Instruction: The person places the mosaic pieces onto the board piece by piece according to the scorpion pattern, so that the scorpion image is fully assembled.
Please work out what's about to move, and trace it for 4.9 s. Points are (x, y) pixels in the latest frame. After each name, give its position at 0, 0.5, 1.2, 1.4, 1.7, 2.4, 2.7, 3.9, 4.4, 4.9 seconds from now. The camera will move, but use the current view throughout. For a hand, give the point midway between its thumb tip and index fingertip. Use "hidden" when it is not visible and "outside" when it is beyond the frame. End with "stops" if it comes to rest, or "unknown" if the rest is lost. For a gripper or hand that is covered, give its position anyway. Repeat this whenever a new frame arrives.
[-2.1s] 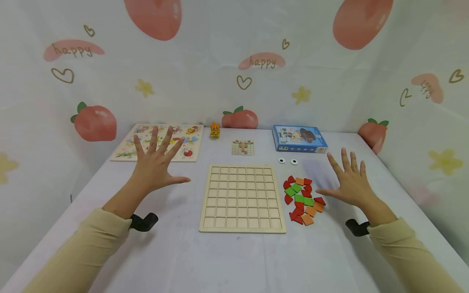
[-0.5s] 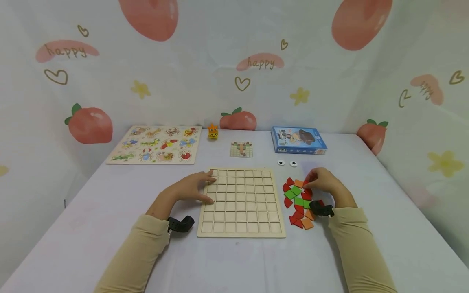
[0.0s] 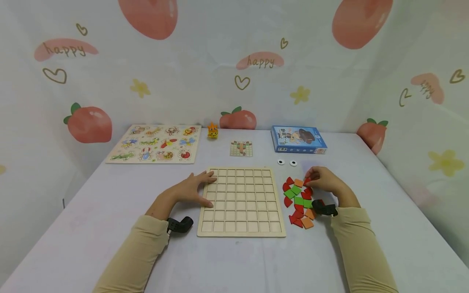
red quarter-circle tile: (307, 181) (301, 172) (274, 166) (266, 168) (258, 171) stops
right hand: (304, 182) (298, 173) (272, 166) (264, 167) (257, 168) (257, 172) (257, 172) (283, 178) (288, 182) (288, 183)

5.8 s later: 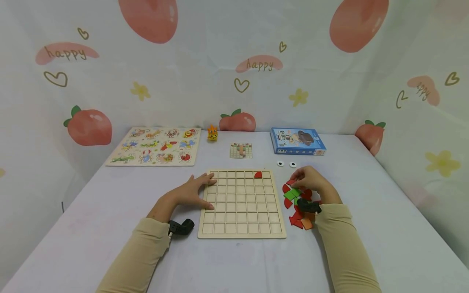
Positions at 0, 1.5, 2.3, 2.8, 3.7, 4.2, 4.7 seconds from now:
red quarter-circle tile: (291, 182) (282, 177) (266, 181) stops
right hand: (290, 184) (278, 174) (265, 180) (265, 180) (270, 178) (286, 186) (294, 190)

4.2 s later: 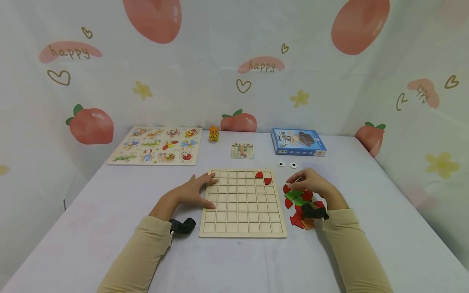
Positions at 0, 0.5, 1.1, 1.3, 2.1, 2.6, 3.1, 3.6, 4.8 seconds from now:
green square tile: (296, 192) (296, 192) (296, 192) (296, 192) (295, 187) (281, 179) (265, 177) (260, 181) (260, 181)
right hand: (286, 186) (294, 191) (295, 193) (295, 194) (295, 187) (280, 178) (263, 176) stops

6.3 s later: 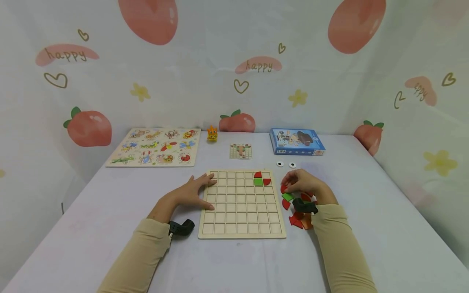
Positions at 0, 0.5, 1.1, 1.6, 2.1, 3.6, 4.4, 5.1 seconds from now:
red quarter-circle tile: (284, 188) (281, 185) (269, 176) (252, 177) (249, 181) stops
right hand: (283, 189) (279, 186) (266, 177) (249, 176) (246, 179) (260, 176) (291, 179) (297, 187)

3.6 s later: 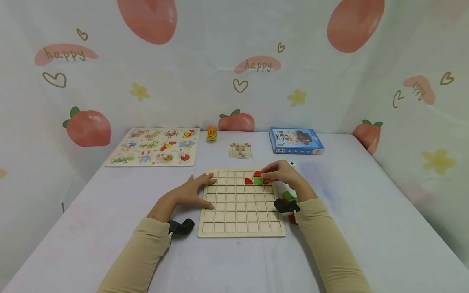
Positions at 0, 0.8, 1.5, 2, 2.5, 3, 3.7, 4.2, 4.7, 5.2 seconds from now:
orange square tile: (300, 186) (300, 186) (300, 187) (300, 186) (298, 185) (287, 179) (257, 175) (244, 178) (240, 181) (239, 181)
right hand: (260, 175) (290, 178) (296, 186) (297, 188) (295, 185) (285, 178) (254, 174) (240, 175) (237, 178) (237, 180)

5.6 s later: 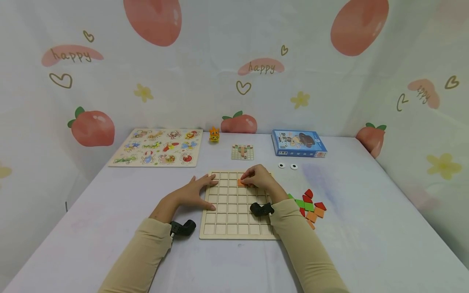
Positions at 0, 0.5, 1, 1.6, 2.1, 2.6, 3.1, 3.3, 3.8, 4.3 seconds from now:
red quarter-circle tile: (309, 194) (309, 194) (309, 194) (309, 194) (309, 194) (309, 194) (309, 194) (309, 193) (307, 188) (291, 179)
right hand: (239, 181) (239, 182) (251, 177) (280, 179) (299, 182) (308, 191) (308, 195) (308, 194) (305, 187) (289, 179)

